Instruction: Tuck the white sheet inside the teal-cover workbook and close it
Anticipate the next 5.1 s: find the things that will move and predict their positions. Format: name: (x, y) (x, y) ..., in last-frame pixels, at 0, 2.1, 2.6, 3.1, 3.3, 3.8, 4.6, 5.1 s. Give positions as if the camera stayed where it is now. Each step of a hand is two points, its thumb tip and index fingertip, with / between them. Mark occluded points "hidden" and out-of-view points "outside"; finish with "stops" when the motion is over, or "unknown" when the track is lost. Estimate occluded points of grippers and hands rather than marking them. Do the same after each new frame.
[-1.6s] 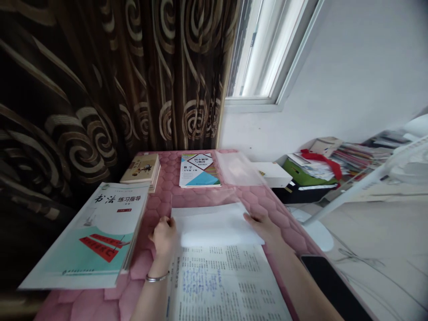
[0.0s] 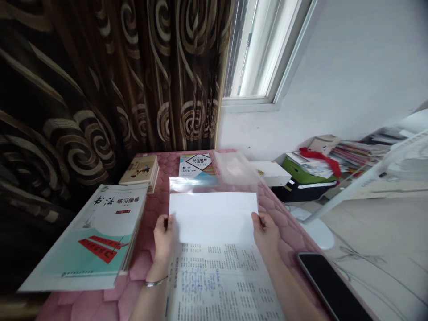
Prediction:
clear plastic book cover: (213, 213) (211, 222) (210, 222) (209, 221) (209, 220) (211, 212) stops
left hand: (172, 215)/(171, 222) (171, 221)/(173, 227) (170, 224)/(173, 231) (170, 223)/(172, 229) (170, 222)/(172, 227) (169, 221)/(171, 220) (169, 221)/(173, 223) (169, 222)/(171, 227)
right hand: (253, 212)/(252, 218) (248, 217)/(248, 227) (246, 218)/(246, 227) (246, 218)/(249, 229) (247, 217)/(248, 226) (252, 214)/(251, 219) stops

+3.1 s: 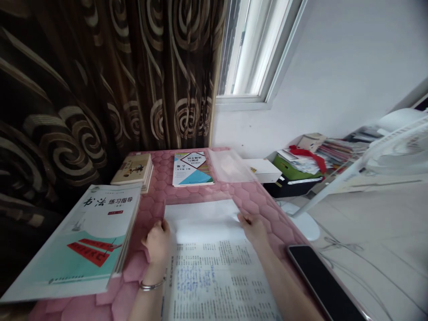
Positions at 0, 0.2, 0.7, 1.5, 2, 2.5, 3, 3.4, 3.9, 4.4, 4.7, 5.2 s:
clear plastic book cover: (204, 219) (204, 218) (205, 211) (205, 211) (204, 211) (203, 209) (203, 208) (206, 209) (209, 209) (211, 207) (211, 208) (208, 206)
left hand: (165, 223)/(167, 229) (164, 221)/(167, 226) (164, 220)/(166, 220) (164, 221)/(168, 222) (163, 222)/(165, 226) stops
right hand: (239, 215)/(243, 226) (241, 213)/(241, 222) (245, 210)/(244, 216) (248, 211)/(247, 217) (246, 209)/(245, 217) (245, 210)/(244, 218) (244, 208)/(244, 217) (249, 213)/(248, 220) stops

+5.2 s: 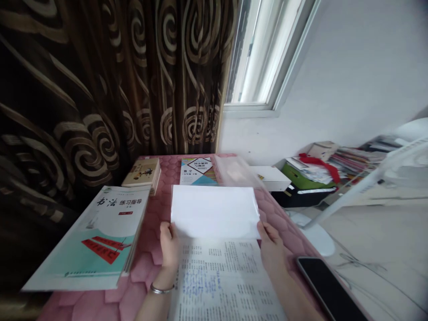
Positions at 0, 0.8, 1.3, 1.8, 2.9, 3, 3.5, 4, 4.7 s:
clear plastic book cover: (215, 211) (211, 213) (219, 218) (222, 219) (223, 219) (222, 219) (223, 220) (221, 221) (219, 217)
left hand: (173, 224)/(172, 229) (192, 208)/(191, 201) (245, 179)/(245, 184) (249, 179)/(250, 185) (249, 180)/(250, 185) (251, 181)/(250, 186) (250, 182)/(249, 188) (250, 182)/(248, 187) (242, 184)/(241, 191)

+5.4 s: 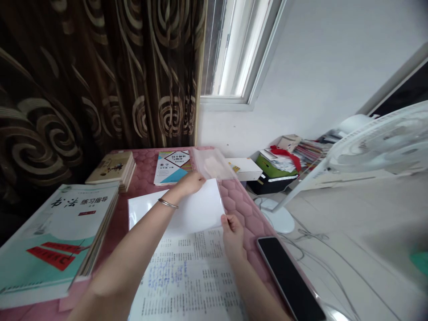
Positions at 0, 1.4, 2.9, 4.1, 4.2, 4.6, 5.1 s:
Chinese workbook with tan and white cover: (183, 245) (181, 239) (186, 231) (185, 234) (185, 234) (183, 235) (181, 248)
clear plastic book cover: (185, 211) (181, 204) (183, 199) (183, 201) (182, 201) (182, 203) (179, 217)
left hand: (203, 180)/(204, 188) (155, 184)/(148, 188) (148, 210)/(143, 206) (167, 228)/(163, 213) (158, 231)/(156, 218) (145, 230)/(150, 227) (136, 258)/(141, 249)
right hand: (223, 216)/(222, 222) (215, 176)/(217, 183) unknown

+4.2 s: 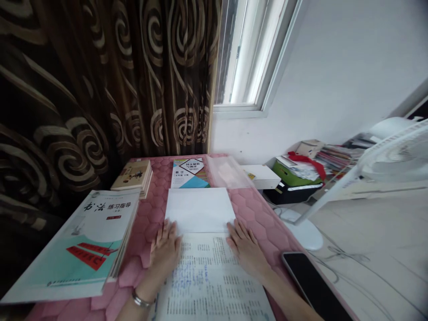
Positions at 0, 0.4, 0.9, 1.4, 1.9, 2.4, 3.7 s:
Chinese workbook with tan and white cover: (204, 243) (202, 243) (201, 257) (200, 255) (203, 254) (203, 254) (199, 260)
clear plastic book cover: (200, 209) (200, 210) (198, 225) (197, 224) (196, 225) (199, 225) (200, 224)
left hand: (177, 238)/(174, 224) (165, 236)/(169, 232) (158, 263)/(161, 255) (194, 211)/(191, 199) (193, 215)/(190, 201) (180, 211)/(176, 201) (165, 236)/(163, 227)
right hand: (226, 238)/(227, 225) (229, 232)/(229, 226) (235, 252)/(231, 242) (234, 255)/(231, 243) (191, 216)/(191, 203) (213, 207)/(217, 199) (166, 213)/(161, 208)

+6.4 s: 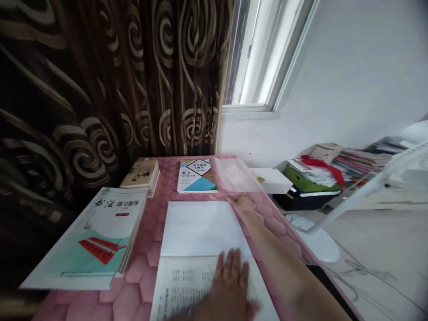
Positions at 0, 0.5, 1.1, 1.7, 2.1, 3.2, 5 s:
Chinese workbook with tan and white cover: (204, 257) (208, 258) (222, 248) (223, 247) (193, 250) (195, 248) (195, 244)
clear plastic book cover: (203, 226) (202, 229) (253, 235) (265, 243) (209, 246) (197, 248) (195, 244)
right hand: (229, 197)/(239, 200) (201, 206)/(204, 202) (260, 212)/(272, 218) unknown

